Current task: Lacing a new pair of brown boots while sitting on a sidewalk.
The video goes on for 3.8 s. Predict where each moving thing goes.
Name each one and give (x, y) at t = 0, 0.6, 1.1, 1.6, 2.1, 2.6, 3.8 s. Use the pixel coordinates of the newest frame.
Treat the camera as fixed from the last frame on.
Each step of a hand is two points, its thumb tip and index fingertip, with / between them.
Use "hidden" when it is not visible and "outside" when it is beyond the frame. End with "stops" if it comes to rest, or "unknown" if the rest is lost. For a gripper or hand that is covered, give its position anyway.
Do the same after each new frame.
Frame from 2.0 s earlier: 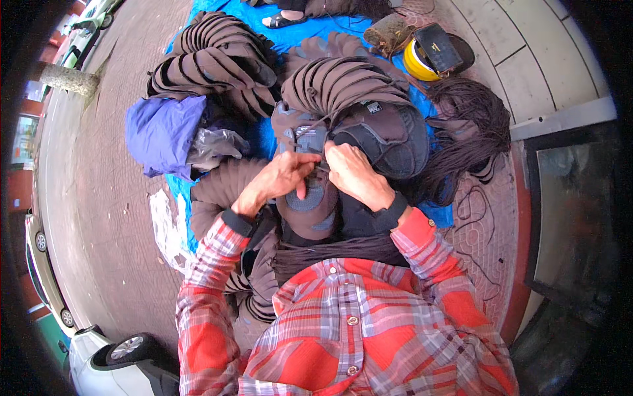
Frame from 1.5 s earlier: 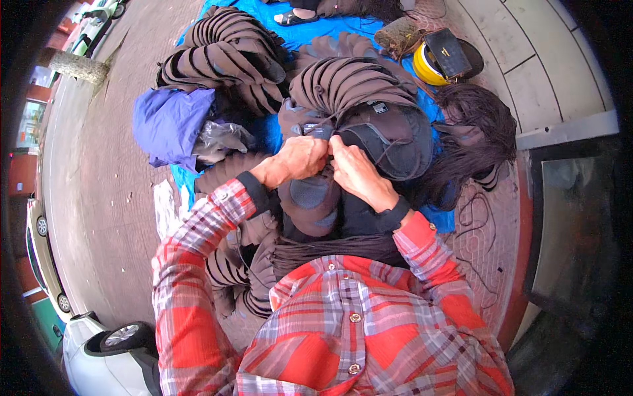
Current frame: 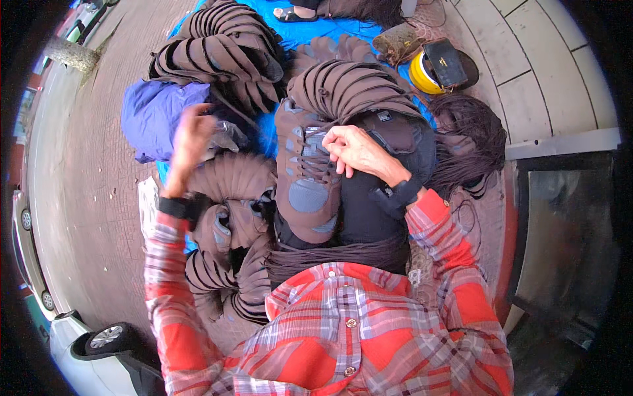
brown and blue boot upper: (307, 178) (307, 180) (302, 180) (309, 173) (306, 180) (292, 193) (301, 186)
dark brown shoelace: (311, 160) (306, 163) (224, 172) (234, 192) (291, 178) hidden hidden
left hand: (210, 125)/(214, 118) (283, 157)/(281, 151) (153, 184)/(154, 185) (224, 123)/(228, 115) (285, 158)/(283, 160) (278, 156)/(278, 154) (286, 153)/(281, 165)
right hand: (328, 148)/(326, 148) (330, 151)/(326, 152) (295, 166)/(302, 171) (248, 243)/(254, 234) (313, 156)/(310, 147) (293, 174)/(286, 163) (283, 152)/(284, 154)

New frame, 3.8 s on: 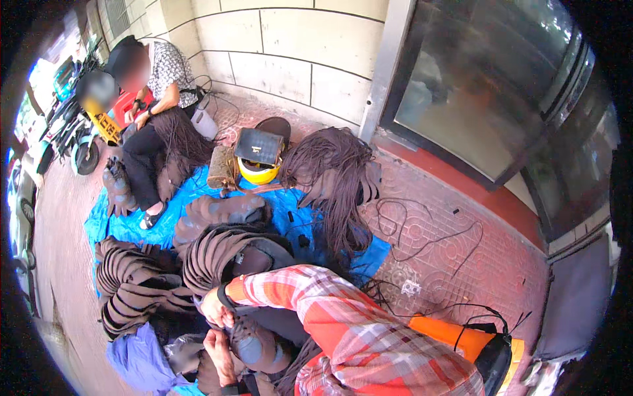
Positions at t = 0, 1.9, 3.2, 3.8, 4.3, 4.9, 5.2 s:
brown and blue boot upper: (252, 337) (243, 333) (244, 334) (247, 333) (245, 332) (237, 337) (239, 336)
dark brown shoelace: hidden (236, 321) (235, 328) (236, 325) (225, 314) (232, 310) (233, 323)
left hand: (220, 330)/(224, 339) (214, 335)/(211, 318) (220, 323)/(217, 321) (227, 319)/(228, 319) (223, 320)/(216, 312) (219, 336)/(220, 335) (203, 325)/(206, 314)
right hand: (221, 328)/(224, 328) (268, 180)/(266, 181) (239, 313)/(238, 315) (238, 314)/(237, 315) (232, 310)/(221, 305) (256, 291)/(245, 287) (238, 310)/(246, 306)

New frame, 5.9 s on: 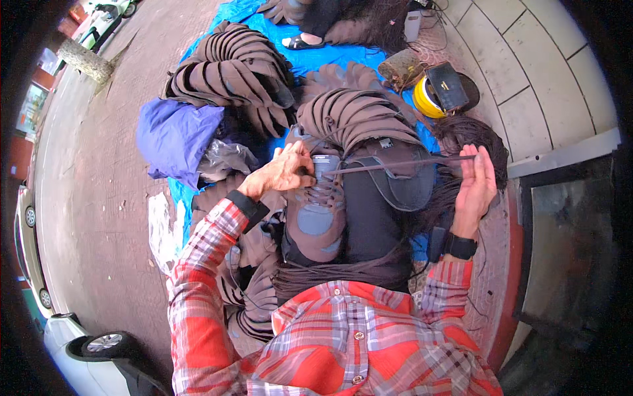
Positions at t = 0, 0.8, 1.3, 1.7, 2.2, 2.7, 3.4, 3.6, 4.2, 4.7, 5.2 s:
brown and blue boot upper: (316, 201) (316, 193) (315, 201) (314, 208) (315, 203) (318, 211) (315, 203) (314, 199) (320, 200) (325, 240) (325, 240)
dark brown shoelace: (391, 165) (365, 231) (340, 202) (339, 204) (344, 196) (337, 187) (326, 173) (318, 165) (330, 174) (326, 186) (360, 151)
left hand: (306, 183)/(310, 175) (338, 234)/(343, 227) (331, 166)/(332, 168) (329, 169)/(334, 168) (337, 168)/(341, 169) (340, 178)/(340, 176) (314, 158)/(314, 166) (264, 121)/(266, 125) (324, 142)/(316, 146) (308, 146)/(317, 157) (358, 144)/(353, 140)
right hand: (481, 157)/(479, 147) (384, 173)/(382, 168) (347, 177)/(350, 176) (350, 173)/(350, 173) (349, 171)/(350, 157) (352, 178)/(353, 168) (342, 179)/(350, 177) (353, 184)/(357, 181) (324, 98)/(322, 110) (357, 137)/(352, 135) (370, 131)/(364, 124)

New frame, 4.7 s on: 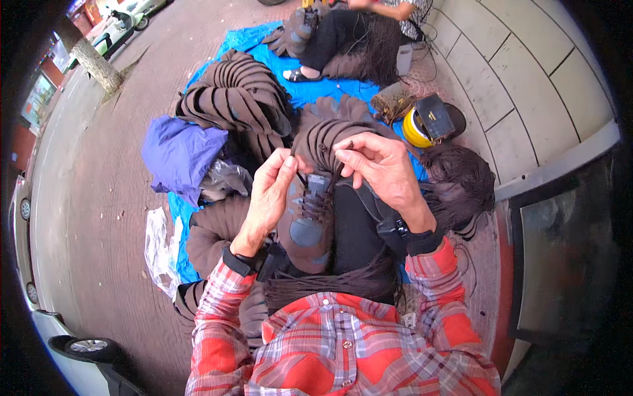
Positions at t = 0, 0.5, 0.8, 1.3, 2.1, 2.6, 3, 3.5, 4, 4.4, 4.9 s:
dark brown shoelace: (315, 196) (335, 167) (342, 170) (336, 191) (330, 182) (331, 186) (329, 187) (333, 185) (336, 187) (334, 190) (330, 185)
left hand: (301, 163)/(308, 173) (342, 162)/(338, 160) (329, 172)/(340, 178) (335, 190)/(336, 186) (330, 178)/(329, 184) (324, 179)/(327, 184) (331, 193)/(333, 191) (332, 182)/(330, 182) (336, 185)/(337, 188) (331, 185)/(332, 190) (294, 179)/(290, 169)
right hand: (339, 156)/(336, 154) (349, 150)/(345, 145) (379, 141)/(375, 139) (340, 183)/(351, 190) (334, 191)/(331, 172) (340, 189)/(339, 184) (338, 183)/(336, 178) (340, 180)/(344, 176) (341, 186)/(347, 175) (335, 189)/(345, 178) (365, 175)/(370, 164)

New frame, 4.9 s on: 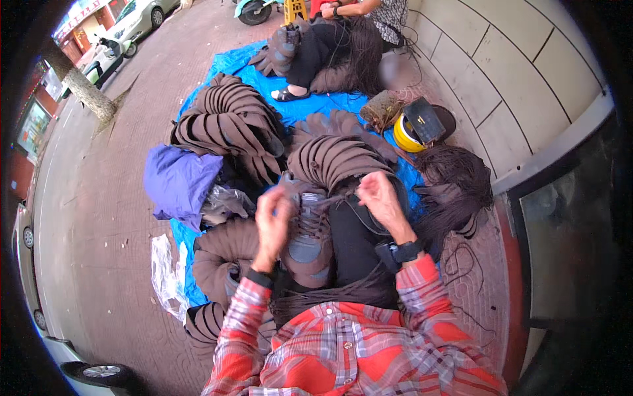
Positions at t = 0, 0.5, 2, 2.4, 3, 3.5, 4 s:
brown and blue boot upper: (307, 236) (296, 242) (356, 216) (366, 201) hidden hidden hidden
dark brown shoelace: (324, 203) (297, 227) hidden hidden hidden hidden hidden
curved stack of brown boot uppers: (334, 160) (314, 164) (341, 170) (340, 160) (345, 171) stops
left hand: (287, 203)/(283, 193) (294, 205)/(302, 204) (342, 189)/(351, 196) (308, 206)/(301, 200) (306, 209)/(305, 206) (300, 240)/(289, 232) (322, 258)/(292, 238)
right hand: (357, 191)/(361, 180) (359, 184)/(372, 155) (353, 223)/(373, 197) (389, 179)/(389, 163) (338, 213)/(338, 201) (300, 217)/(307, 206) (298, 214)/(299, 204)

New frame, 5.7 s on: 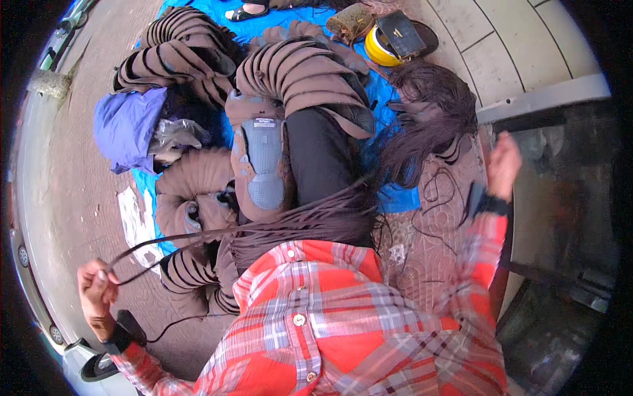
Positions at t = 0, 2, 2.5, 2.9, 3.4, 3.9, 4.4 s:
dark brown shoelace: (163, 243) (367, 195) (346, 187) (346, 184) (347, 181) (345, 179) (341, 178)
left hand: (98, 267)/(109, 282) (154, 305)/(151, 304) (261, 175)/(259, 167) (269, 173)/(267, 169) (269, 175)/(267, 172) stops
right hand: (505, 138)/(501, 132) (439, 132)/(431, 126) (288, 178)/(287, 173) (291, 175)/(291, 171) (293, 182)/(289, 173) (292, 183)/(287, 173) (290, 178)/(282, 168)

